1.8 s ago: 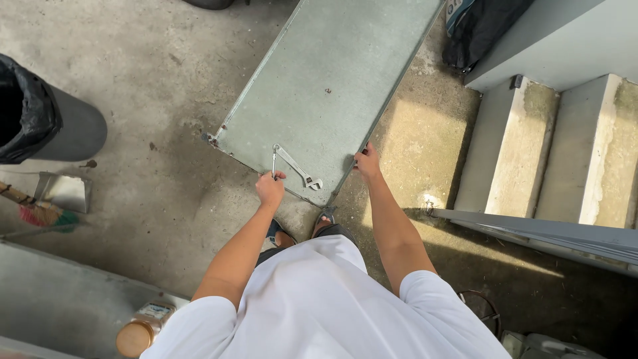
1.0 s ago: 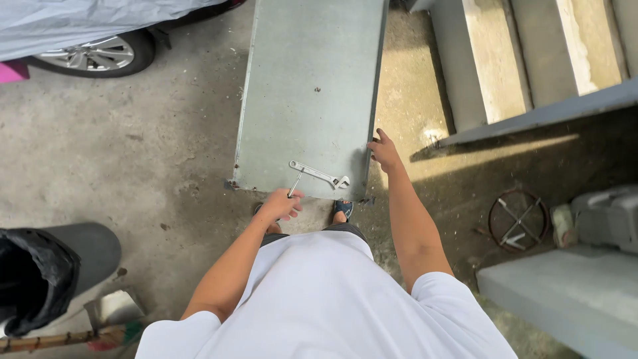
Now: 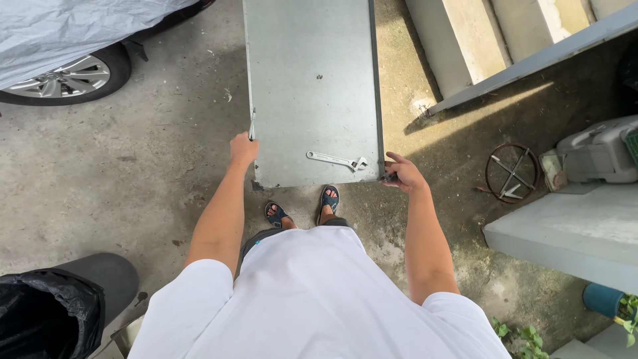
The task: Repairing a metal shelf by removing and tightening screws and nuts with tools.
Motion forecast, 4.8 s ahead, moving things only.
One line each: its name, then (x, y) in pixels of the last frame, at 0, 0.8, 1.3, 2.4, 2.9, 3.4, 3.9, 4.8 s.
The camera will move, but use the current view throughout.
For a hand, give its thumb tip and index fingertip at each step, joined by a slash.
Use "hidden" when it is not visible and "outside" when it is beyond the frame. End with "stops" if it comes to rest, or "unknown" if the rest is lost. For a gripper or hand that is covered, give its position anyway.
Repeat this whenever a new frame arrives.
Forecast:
grey metal shelf unit: (312, 62) (291, 72) (266, 124) (151, 206) (242, 192) stops
black-handled screwdriver: (251, 130) (241, 163) (258, 233) (246, 267) (231, 229) (257, 156) (280, 134) (258, 126)
left hand: (254, 140)/(251, 140) (252, 161)/(253, 170) (268, 226)/(272, 231) (248, 256)/(256, 256) (225, 226)/(228, 218) (254, 152)/(249, 145) (268, 135)/(267, 138) (266, 135)/(262, 134)
right hand: (391, 171)/(386, 153) (362, 101)/(360, 112) (344, 114)/(343, 126) (204, 119)/(210, 121) (234, 126)/(226, 123) (270, 137)/(263, 134) (269, 126)/(263, 133) (274, 127)/(261, 130)

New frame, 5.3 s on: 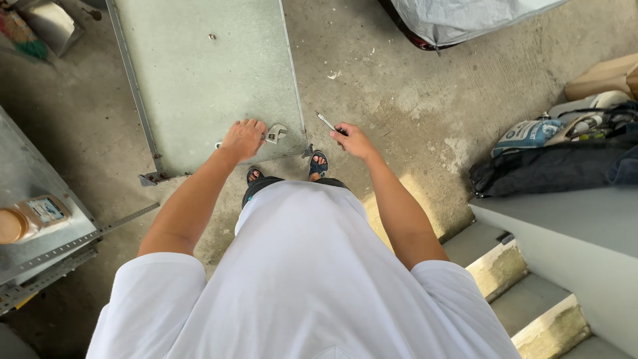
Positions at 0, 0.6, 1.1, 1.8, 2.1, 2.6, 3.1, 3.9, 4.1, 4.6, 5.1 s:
silver adjustable wrench: (257, 138) (289, 141) (281, 136) (295, 147) (298, 156) (306, 147) (298, 137) (297, 151) (286, 141) (296, 129) (283, 149)
black-handled screwdriver: (333, 127) (317, 119) (322, 125) (331, 145) (330, 149) (329, 148) (333, 150) (331, 149) (329, 150) (332, 143) (334, 142)
left hand: (263, 142)/(262, 134) (286, 144)/(281, 141) (299, 136)/(299, 130) (303, 143)/(302, 141) (306, 150)/(303, 147) (314, 144)/(311, 141) (306, 137)/(311, 136) (301, 138)/(307, 146) (285, 126)/(300, 138) (297, 116)/(306, 133) (294, 140)/(301, 138)
right hand: (330, 133)/(333, 136) (309, 132)/(307, 119) (309, 132)/(308, 133) (334, 149)/(326, 152) (332, 154)/(325, 155) (330, 153)/(325, 155) (332, 152)/(331, 149) (330, 152)/(329, 150) (329, 151)/(328, 153) (331, 147)/(330, 143) (333, 148)/(333, 140)

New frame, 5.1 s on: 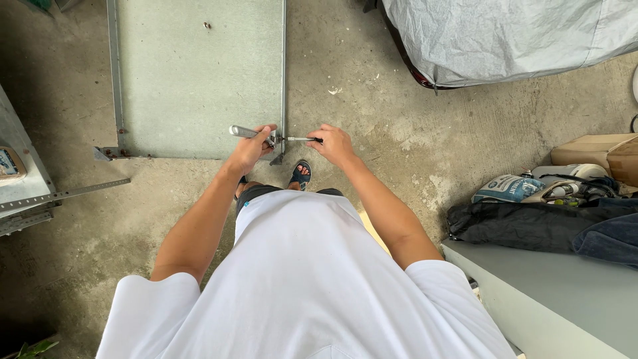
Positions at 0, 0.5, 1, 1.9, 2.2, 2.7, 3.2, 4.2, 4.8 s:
silver adjustable wrench: (251, 134) (268, 124) (273, 115) (270, 112) (272, 114) (276, 113) (273, 113) (281, 104) (270, 110)
black-handled screwdriver: (309, 139) (310, 140) (310, 139) (310, 143) (310, 143) (313, 138) (313, 138) (329, 133) (314, 125)
left hand: (267, 128)/(277, 128) (280, 122)/(283, 122) (284, 111)/(278, 124) (278, 109)/(275, 121) (280, 110)/(276, 122) (286, 109)/(289, 126) (284, 107)/(288, 126) (302, 116)/(297, 124) (290, 121)/(294, 121)
right hand: (307, 145)/(309, 137) (307, 145)/(311, 145) (307, 144)/(310, 139) (309, 132)/(315, 147) (309, 136)/(313, 149) (312, 129)/(316, 139) (312, 138)/(314, 135) (326, 139)/(326, 135) (300, 131)/(300, 131)

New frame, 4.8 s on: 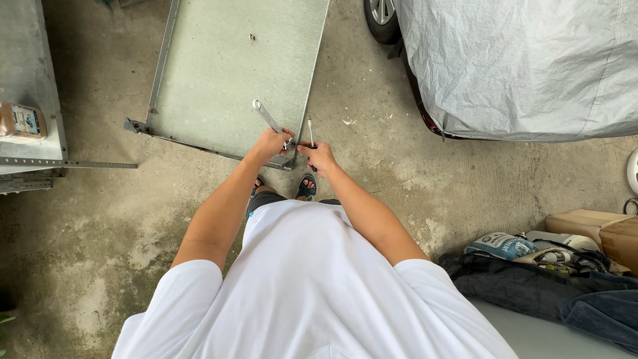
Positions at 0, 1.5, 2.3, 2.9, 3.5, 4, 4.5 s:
silver adjustable wrench: (271, 122) (229, 105) (217, 92) (234, 104) (217, 87) stops
black-handled screwdriver: (312, 144) (294, 112) (276, 108) (299, 92) (299, 81) (297, 70) (295, 72)
left hand: (289, 135)/(293, 136) (257, 108)/(262, 105) (261, 110)/(267, 110) (249, 119)/(249, 120) (287, 98)/(291, 91) stops
right hand: (297, 147)/(298, 146) (289, 115)/(286, 114) (277, 117)/(278, 118) (297, 104)/(299, 106) (296, 96)/(295, 96) stops

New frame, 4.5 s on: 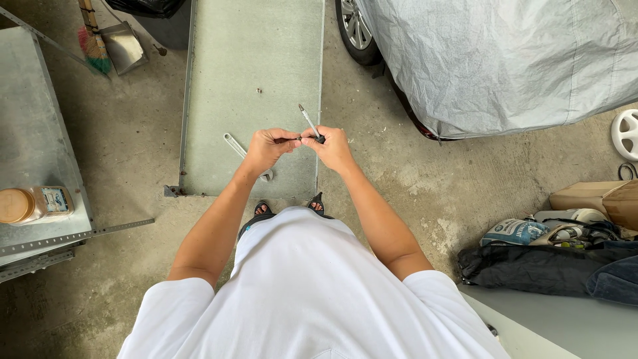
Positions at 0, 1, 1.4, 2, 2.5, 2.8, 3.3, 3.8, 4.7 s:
black-handled screwdriver: (313, 127) (314, 121) (294, 147) (292, 159) stops
small metal bolt: (298, 139) (275, 136) (256, 134) (245, 119) (253, 111) (274, 109) (297, 111) (305, 116) (301, 133)
small metal nut: (301, 139) (285, 114) (285, 114) (288, 114) (259, 109) (279, 108) (301, 111) (307, 116) (303, 133)
left hand: (298, 143)/(298, 137) (278, 139)/(276, 133) (259, 140)/(258, 135) (248, 129)/(251, 125) (256, 121)/(258, 115) (275, 118)/(276, 111) (296, 118)/(297, 113) (303, 125)/(302, 118) (297, 139)/(297, 135)
right hand: (303, 140)/(304, 136) (308, 136)/(311, 134) (291, 132)/(294, 123) (297, 120)/(291, 117) (270, 114)/(266, 110) (287, 114)/(284, 109) (304, 116)/(303, 112) (308, 115)/(310, 115) (304, 120)/(313, 145)

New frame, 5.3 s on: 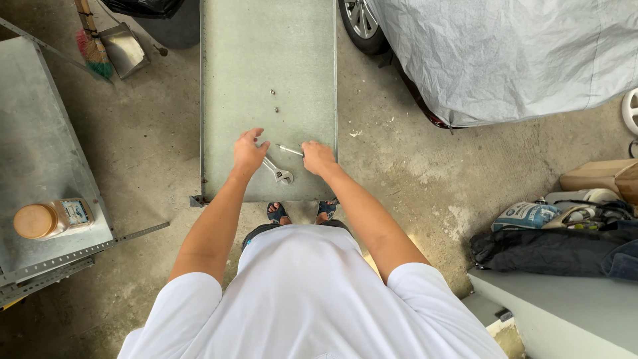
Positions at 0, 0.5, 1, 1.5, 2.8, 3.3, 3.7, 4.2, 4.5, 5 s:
silver adjustable wrench: (269, 165) (269, 165) (269, 165) (255, 148) (306, 139) (311, 133) (314, 124) (306, 116) (309, 125) (315, 111)
black-handled screwdriver: (300, 154) (366, 175) (335, 203) (337, 196) (324, 185) (325, 183) (326, 182) (324, 181) (322, 181) (330, 173)
left hand: (268, 146)/(262, 131) (315, 193)/(322, 183) (313, 187)/(315, 173) (249, 152)/(260, 140) (304, 154)/(307, 151) (309, 155)/(305, 154) (310, 142)/(311, 140) (307, 148)/(306, 147) (313, 155)/(310, 154) (316, 149)/(316, 146)
right hand: (304, 159)/(306, 152) (361, 180)/(367, 175) (333, 207)/(333, 204) (332, 201)/(334, 201) (320, 188)/(320, 189) (323, 185)/(322, 185) (323, 183)/(322, 184) (321, 183)/(321, 183) (320, 182)/(319, 181) (327, 174)/(325, 174)

